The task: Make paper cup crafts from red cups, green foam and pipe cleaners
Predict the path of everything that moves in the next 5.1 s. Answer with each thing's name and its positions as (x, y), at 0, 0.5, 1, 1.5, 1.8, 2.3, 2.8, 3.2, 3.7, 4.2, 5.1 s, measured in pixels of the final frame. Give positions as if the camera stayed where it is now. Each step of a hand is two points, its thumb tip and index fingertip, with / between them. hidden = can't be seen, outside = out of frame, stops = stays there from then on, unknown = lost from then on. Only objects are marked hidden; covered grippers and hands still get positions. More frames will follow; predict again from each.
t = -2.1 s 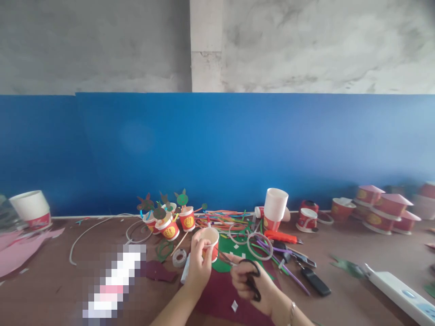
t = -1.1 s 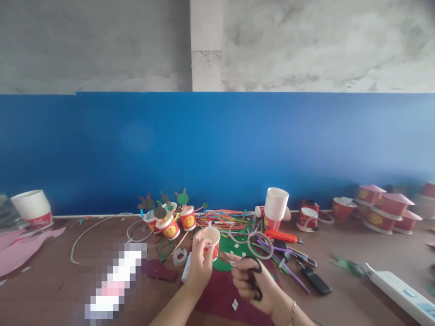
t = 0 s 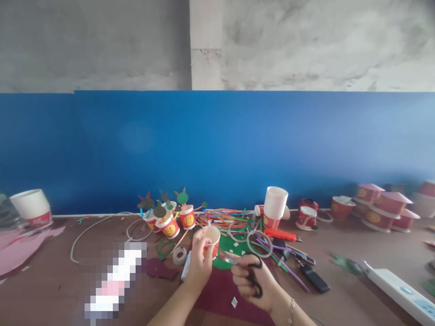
black-handled scissors: (245, 267) (244, 266) (232, 277) (236, 278) (243, 279) (231, 277) (237, 276) (246, 265) (248, 276) (239, 271) (241, 268)
left hand: (209, 244)/(212, 246) (209, 244)/(212, 245) (209, 244)/(213, 246) (209, 245)/(213, 246) (209, 244)/(212, 247) (209, 244)/(212, 245) (211, 246)/(214, 247) (210, 241)/(202, 227) (217, 247)/(209, 231) (214, 244)/(207, 233) (207, 240)/(199, 231)
right hand: (235, 264)/(224, 260) (234, 266)/(222, 258) (235, 289)/(218, 257) (234, 282)/(221, 259) (234, 276)/(221, 260) (233, 285)/(220, 262) (229, 278)/(220, 256) (245, 260)/(241, 263) (241, 281)/(226, 255) (245, 277)/(227, 245) (248, 273)/(225, 244)

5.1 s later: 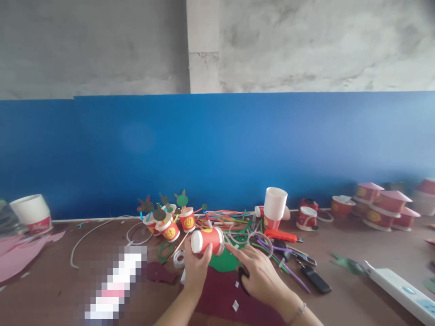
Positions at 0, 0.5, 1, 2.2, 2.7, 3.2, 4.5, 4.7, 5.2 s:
red paper cup: (208, 242) (219, 248) (230, 255) (210, 245) stops
black-handled scissors: (241, 270) (247, 265) (248, 264) (241, 282) (240, 280) (239, 280) (236, 280) (232, 279) (232, 279)
right hand: (248, 275)/(225, 246) (235, 255)/(237, 231) (237, 254)/(242, 236) (238, 294)/(223, 261) (236, 290)/(223, 258) (234, 290)/(222, 260) (232, 285)/(219, 257) (234, 289)/(219, 260) (234, 290)/(219, 261)

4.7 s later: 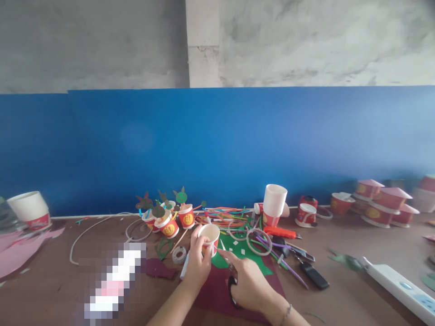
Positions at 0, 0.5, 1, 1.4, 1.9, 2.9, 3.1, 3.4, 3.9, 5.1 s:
black-handled scissors: (231, 274) (231, 275) (232, 273) (241, 267) (242, 267) (243, 268) (229, 277) (243, 268) stops
right hand: (232, 285)/(218, 256) (232, 285)/(218, 257) (232, 281)/(219, 255) (232, 263)/(222, 256) (232, 264)/(221, 254) (232, 262)/(219, 253) (231, 287)/(217, 256) (231, 263)/(218, 253) stops

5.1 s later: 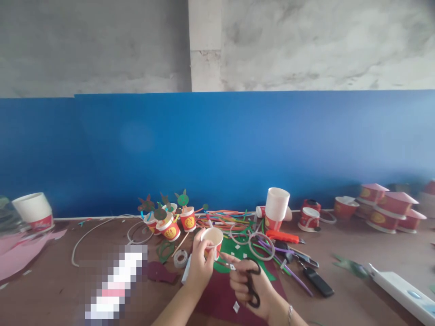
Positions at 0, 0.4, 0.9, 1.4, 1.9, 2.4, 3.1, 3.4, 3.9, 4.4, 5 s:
red paper cup: (213, 244) (213, 244) (214, 244) (213, 241) (214, 241) (210, 242) (226, 254) (206, 239) stops
black-handled scissors: (244, 275) (233, 281) (231, 279) (240, 276) (240, 271) (240, 273) (247, 261) (234, 280) (231, 282) stops
left hand: (210, 247)/(213, 249) (212, 247)/(215, 250) (213, 249)/(216, 251) (217, 253)/(204, 230) (215, 250)/(206, 229) (210, 242)/(200, 233) (231, 257)/(227, 251) (203, 236)/(210, 239) (206, 236)/(212, 240) (209, 239)/(211, 240) (210, 241)/(212, 243)
right hand: (233, 269)/(222, 258) (236, 293)/(220, 259) (230, 288)/(218, 256) (231, 276)/(223, 247) (246, 280)/(229, 247) (249, 277)/(227, 247) (241, 256)/(248, 227) (237, 286)/(223, 250) (233, 292)/(220, 256) (231, 293)/(219, 257) (227, 294)/(215, 260)

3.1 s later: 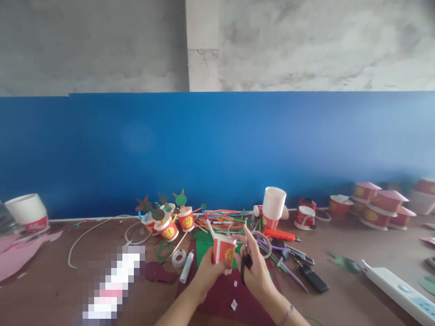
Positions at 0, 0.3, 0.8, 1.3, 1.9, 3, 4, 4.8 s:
red paper cup: (224, 253) (204, 239) (208, 240) (206, 239) (205, 239) (207, 238) (207, 241) (203, 240)
black-handled scissors: (245, 260) (232, 278) (229, 280) (229, 279) (227, 281) (225, 282) (236, 277) (243, 278)
left hand: (228, 256)/(225, 250) (202, 235)/(208, 239) (204, 235)/(210, 239) (207, 239)/(209, 239) (208, 240)/(210, 243) (211, 242)/(214, 242) (211, 243)/(211, 241) (205, 240)/(208, 233)
right hand: (239, 255)/(246, 227) (235, 285)/(221, 249) (231, 290)/(218, 255) (229, 292)/(217, 256) (225, 292)/(214, 259) (231, 286)/(217, 252) (228, 284)/(217, 259) (236, 278)/(219, 269)

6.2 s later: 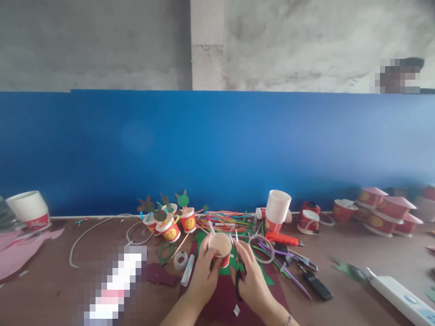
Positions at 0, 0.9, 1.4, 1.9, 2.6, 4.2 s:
red paper cup: (220, 249) (215, 243) (216, 245) (215, 244) (207, 241) (203, 261)
black-handled scissors: (239, 266) (235, 280) (238, 274) (242, 272) (243, 270) (237, 275)
thin wooden stick: (179, 246) (179, 246) (179, 246) (179, 246) (179, 246) (209, 214)
left hand: (220, 257)/(223, 259) (216, 251)/(219, 256) (219, 255)/(214, 240) (217, 254)/(210, 239) (202, 241)/(200, 237) (205, 245)/(210, 243)
right hand: (236, 267)/(231, 241) (237, 289)/(223, 255) (239, 283)/(225, 250) (242, 282)/(228, 250) (241, 276)/(240, 259) (211, 214)/(210, 216)

